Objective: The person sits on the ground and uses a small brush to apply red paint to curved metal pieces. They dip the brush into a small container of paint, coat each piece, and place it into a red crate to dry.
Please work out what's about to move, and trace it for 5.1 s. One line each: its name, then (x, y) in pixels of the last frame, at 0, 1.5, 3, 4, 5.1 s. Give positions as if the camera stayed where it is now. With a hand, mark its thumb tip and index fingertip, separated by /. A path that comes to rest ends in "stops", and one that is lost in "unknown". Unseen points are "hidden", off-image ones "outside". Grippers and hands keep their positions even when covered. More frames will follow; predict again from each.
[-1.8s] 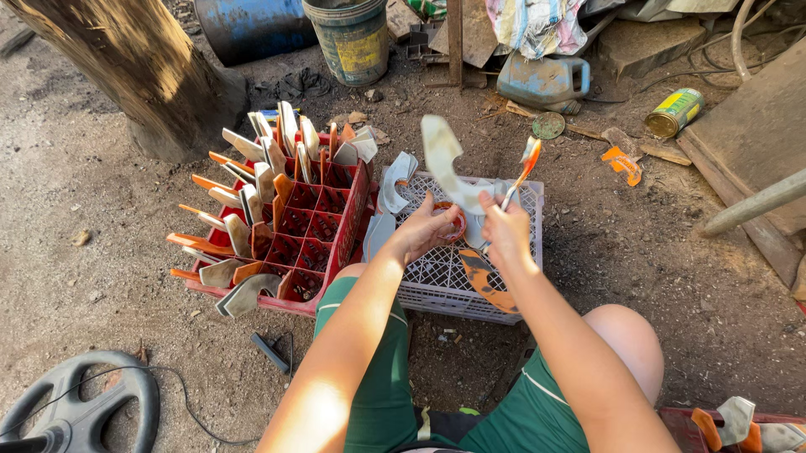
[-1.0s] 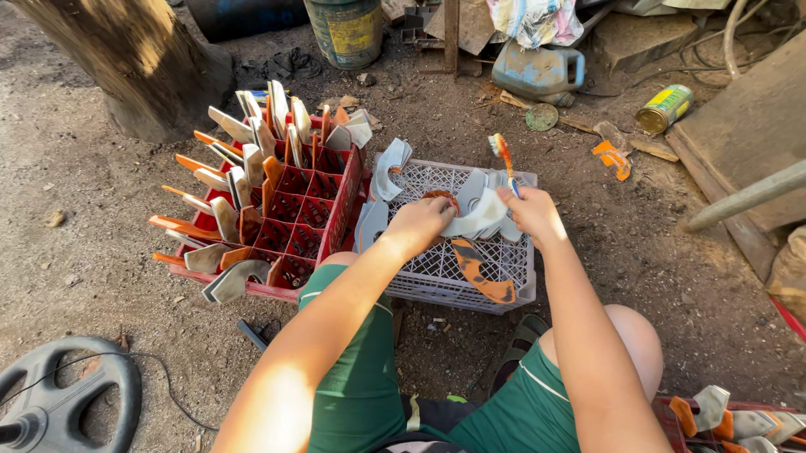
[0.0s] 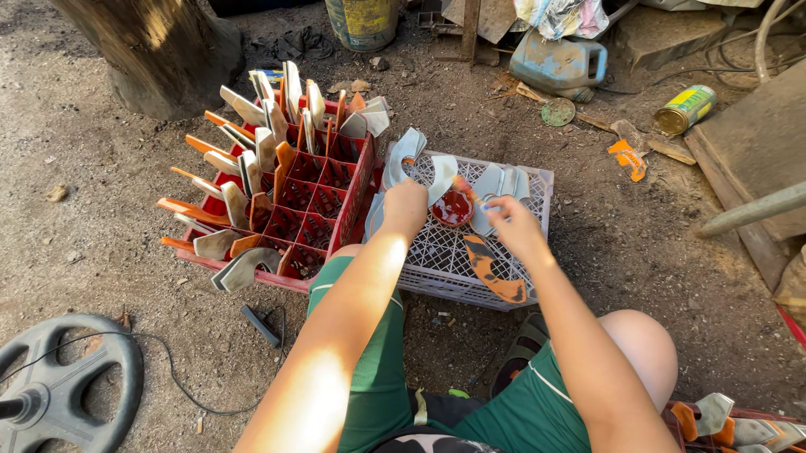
off-white curved metal pieces: (437, 186) (448, 192) (455, 205) (437, 211) (441, 216)
left hand: (413, 204)/(416, 200) (416, 202)/(427, 196) (418, 224)/(435, 206) (426, 212)/(453, 207) (433, 210)/(452, 213)
right hand: (486, 215)/(487, 207) (494, 215)/(492, 209) (506, 212)/(502, 207) (485, 204)/(490, 202) (481, 219)/(475, 212)

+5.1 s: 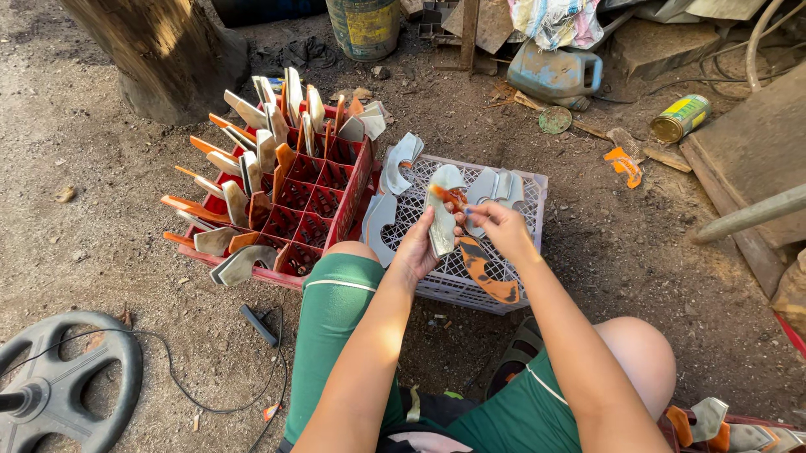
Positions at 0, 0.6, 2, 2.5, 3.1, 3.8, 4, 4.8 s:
paint-stained toothbrush: (462, 206) (477, 194) (478, 203) (479, 202) (486, 203) (499, 194) (485, 202) (459, 214)
off-white curved metal pieces: (440, 211) (438, 213) (444, 228) (438, 226) (434, 224) (444, 229) (443, 230) (430, 227)
left hand: (431, 206)/(450, 209) (431, 209)/(448, 210) (436, 232)/(456, 229) (429, 230)/(451, 224) (422, 229)/(448, 219) (433, 236)/(459, 229) (433, 236)/(459, 227) (421, 234)/(445, 222)
right hand: (478, 216)/(473, 210) (487, 210)/(483, 204) (483, 217)/(482, 211) (487, 217)/(487, 213) (504, 215)/(499, 207) (508, 205)/(507, 199) (503, 211)/(493, 203) (464, 224)/(470, 204)

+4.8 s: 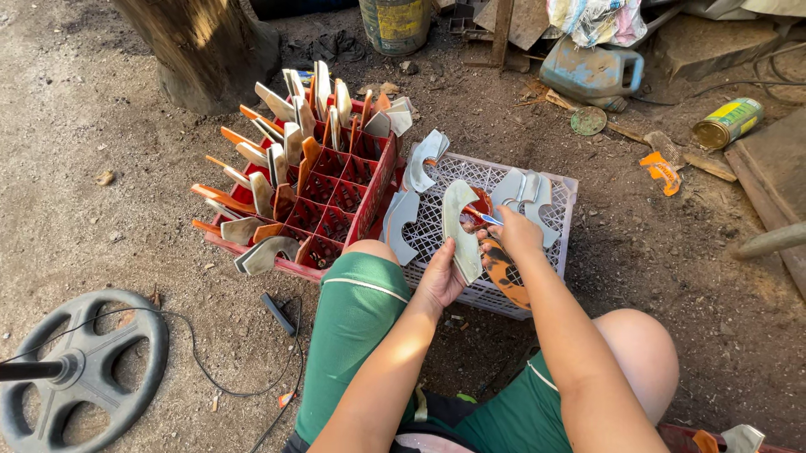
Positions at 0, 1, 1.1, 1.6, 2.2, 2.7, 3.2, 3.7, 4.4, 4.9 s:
paint-stained toothbrush: (486, 218) (453, 219) stops
off-white curved metal pieces: (457, 230) (389, 151) (370, 149) (332, 140) (336, 141) (326, 135) (320, 137) (324, 136) (321, 142) (316, 142)
left hand: (448, 237)/(472, 226) (370, 154)/(385, 145) (342, 142)/(361, 133) (302, 133)/(323, 120) (308, 131)/(322, 135) (394, 175)/(380, 183) (452, 193)/(434, 204) (442, 200)/(481, 187) (459, 198)/(484, 192) (468, 199)/(477, 194)
right hand: (491, 228)/(498, 207) (410, 168)/(419, 158) (392, 152)/(401, 144) (336, 117)/(342, 115) (338, 100)/(342, 100) (325, 94)/(329, 89) (307, 98)/(310, 92) (312, 98)/(314, 92) (303, 126)/(309, 112) (299, 118)/(307, 118)

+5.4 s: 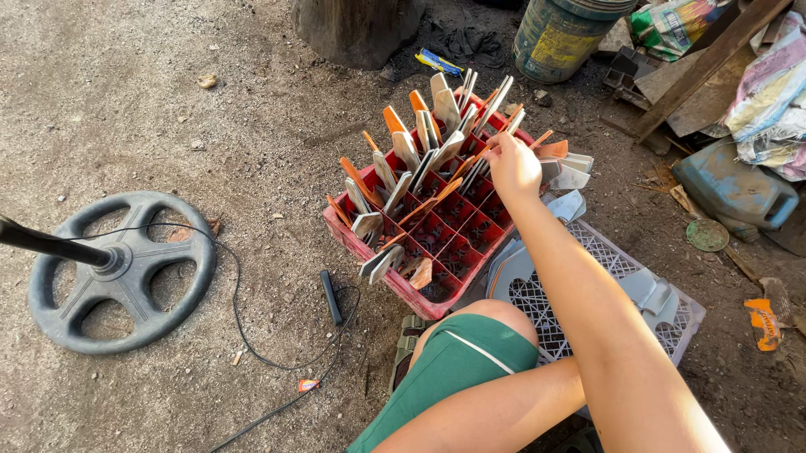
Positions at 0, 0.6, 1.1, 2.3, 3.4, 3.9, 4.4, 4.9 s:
paint-stained toothbrush: (615, 326) (615, 326) (654, 341) (687, 353) (681, 362) (801, 363) (748, 337) (737, 340)
orange curved piece with black patches: (599, 391) (599, 391) (599, 391) (634, 234) (619, 257) (624, 254) (650, 272) (682, 296)
left hand: (641, 311)/(621, 295) (620, 299)/(609, 272) (621, 410)/(607, 392) (625, 274)/(617, 256) (615, 282)/(603, 270) (618, 281)/(609, 267) (630, 291)/(630, 281) (659, 313)/(656, 306)
right hand: (485, 155)/(493, 147) (622, 186)/(628, 174) (662, 359)/(669, 350) (689, 367)/(691, 359) (683, 371)/(683, 366) (784, 380)/(792, 366) (735, 358)/(733, 342) (716, 357)/(721, 345)

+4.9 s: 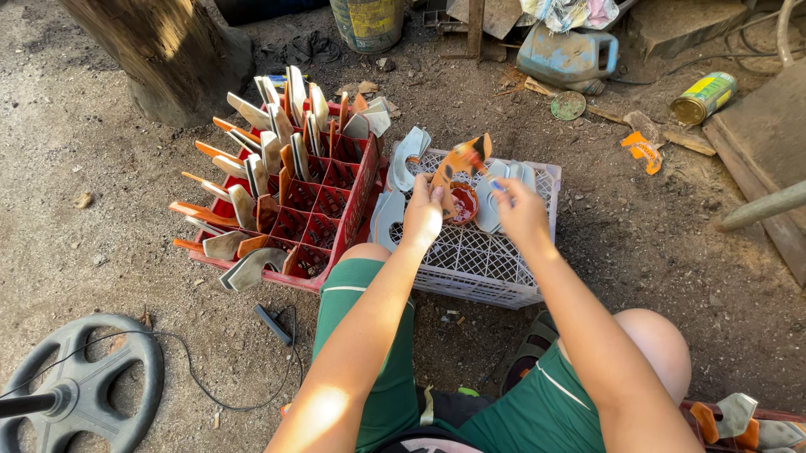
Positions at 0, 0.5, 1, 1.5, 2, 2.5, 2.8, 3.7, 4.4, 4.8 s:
paint-stained toothbrush: (490, 176) (483, 188) (525, 166) (480, 193) (507, 175) (494, 182) (493, 194) (478, 201) (500, 198) (507, 179)
orange curved piece with black patches: (453, 166) (445, 162) (453, 169) (453, 168) (451, 171) (445, 166) (438, 153) (453, 172) (452, 168) (471, 177)
left hand: (439, 188)/(440, 184) (431, 185)/(432, 179) (435, 188)/(436, 185) (437, 187)/(435, 181) (434, 188)/(435, 184) (422, 185)/(432, 179) (410, 171)/(422, 171) (420, 203)/(427, 185) (423, 204)/(428, 182) (433, 207)/(444, 187)
right hand: (493, 197)/(495, 186) (498, 198)/(500, 185) (529, 183)/(528, 177) (490, 200)/(491, 186) (499, 196)/(501, 183) (511, 192)/(514, 179) (503, 203)/(504, 197) (495, 205)/(496, 193) (504, 212)/(505, 204) (502, 199)/(504, 191)

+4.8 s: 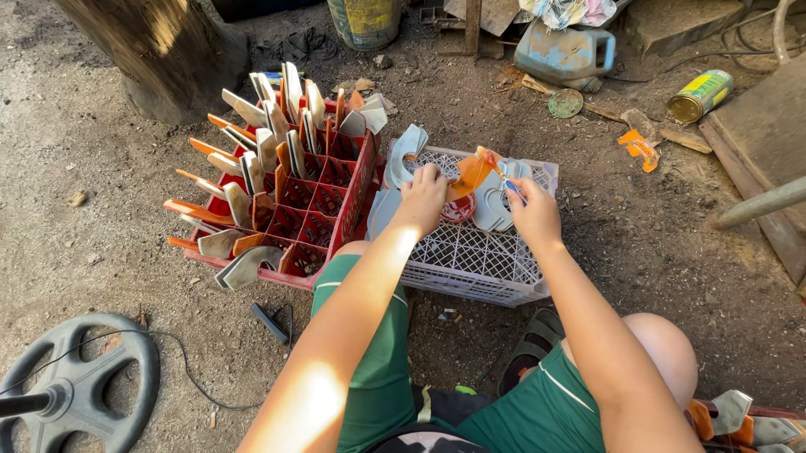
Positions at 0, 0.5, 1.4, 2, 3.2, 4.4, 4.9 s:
paint-stained toothbrush: (505, 179) (500, 177) (517, 174) (495, 182) (488, 183) (503, 164) (494, 167)
orange curved piece with black patches: (469, 176) (469, 174) (453, 169) (455, 163) (449, 165) (442, 147) (439, 159)
left hand: (431, 206)/(442, 186) (432, 208)/(445, 184) (430, 207)/(434, 180) (427, 202)/(434, 178) (430, 208)/(432, 185) (449, 178)/(463, 174) (436, 180)/(448, 176)
right hand: (499, 198)/(502, 190) (499, 193)/(501, 183) (520, 191)/(522, 182) (500, 199)/(500, 188) (499, 204)/(502, 195) (471, 190)/(470, 194) (497, 182)/(498, 172)

